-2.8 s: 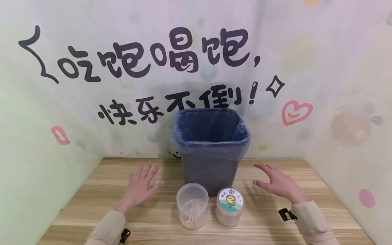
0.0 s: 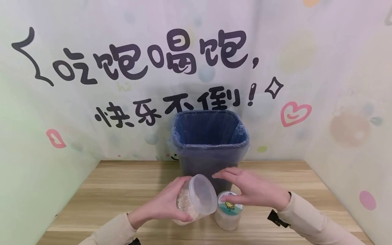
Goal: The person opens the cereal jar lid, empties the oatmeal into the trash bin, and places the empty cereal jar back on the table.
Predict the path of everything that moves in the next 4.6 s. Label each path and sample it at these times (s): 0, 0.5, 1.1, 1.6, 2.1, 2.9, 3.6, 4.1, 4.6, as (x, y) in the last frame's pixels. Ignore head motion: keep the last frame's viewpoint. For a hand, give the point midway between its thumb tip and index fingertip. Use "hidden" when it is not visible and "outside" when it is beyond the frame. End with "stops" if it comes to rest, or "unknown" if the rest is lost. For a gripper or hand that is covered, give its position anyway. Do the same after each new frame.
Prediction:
clear plastic cereal jar: (194, 201) (195, 201) (195, 207) (192, 209) (192, 202) (186, 220) (182, 219) (179, 217) (175, 212)
translucent round jar lid: (203, 195) (208, 194) (207, 200) (204, 202) (203, 199) (201, 217) (223, 205) (244, 194) (254, 187)
left hand: (193, 198) (198, 198) (198, 204) (195, 206) (193, 201) (196, 219) (180, 216) (175, 215) (172, 213)
right hand: (216, 189) (204, 194) (203, 204) (200, 204) (199, 195) (198, 228) (222, 210) (240, 198) (250, 189)

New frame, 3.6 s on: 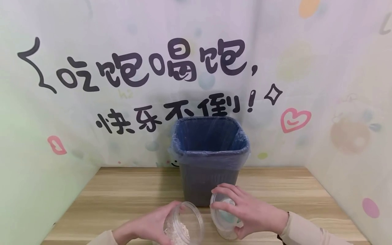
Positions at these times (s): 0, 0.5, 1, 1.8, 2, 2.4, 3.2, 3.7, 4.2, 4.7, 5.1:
clear plastic cereal jar: (183, 226) (179, 225) (175, 219) (155, 193) (154, 190) (154, 189) (155, 198) (154, 200) (156, 199) (148, 172) (150, 140)
translucent round jar lid: (224, 212) (245, 201) (255, 193) stops
left hand: (180, 223) (175, 222) (173, 220) (155, 189) (154, 186) (154, 185) (157, 192) (155, 196) (155, 196) (147, 169) (150, 137)
right hand: (223, 216) (241, 204) (251, 196) (247, 196) (247, 192) (252, 150) (237, 130) stops

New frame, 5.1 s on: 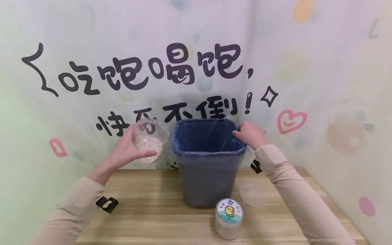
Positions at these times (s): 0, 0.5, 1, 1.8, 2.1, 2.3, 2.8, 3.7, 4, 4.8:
clear plastic cereal jar: (149, 141) (164, 124) (170, 121) (169, 120) (170, 120) (170, 120) (170, 120) (170, 120) (172, 119) (175, 119)
left hand: (150, 138) (164, 123) (172, 120) (172, 121) (173, 121) (174, 121) (175, 121) stops

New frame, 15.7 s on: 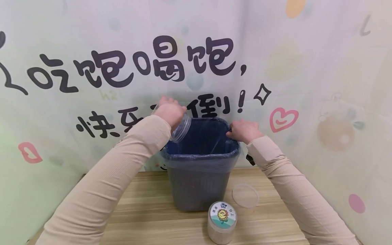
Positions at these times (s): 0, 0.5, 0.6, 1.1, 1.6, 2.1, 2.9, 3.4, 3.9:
left hand: (175, 122) (174, 123) (174, 122) (179, 121) (171, 121) (176, 119) (182, 116) (184, 116) (185, 115)

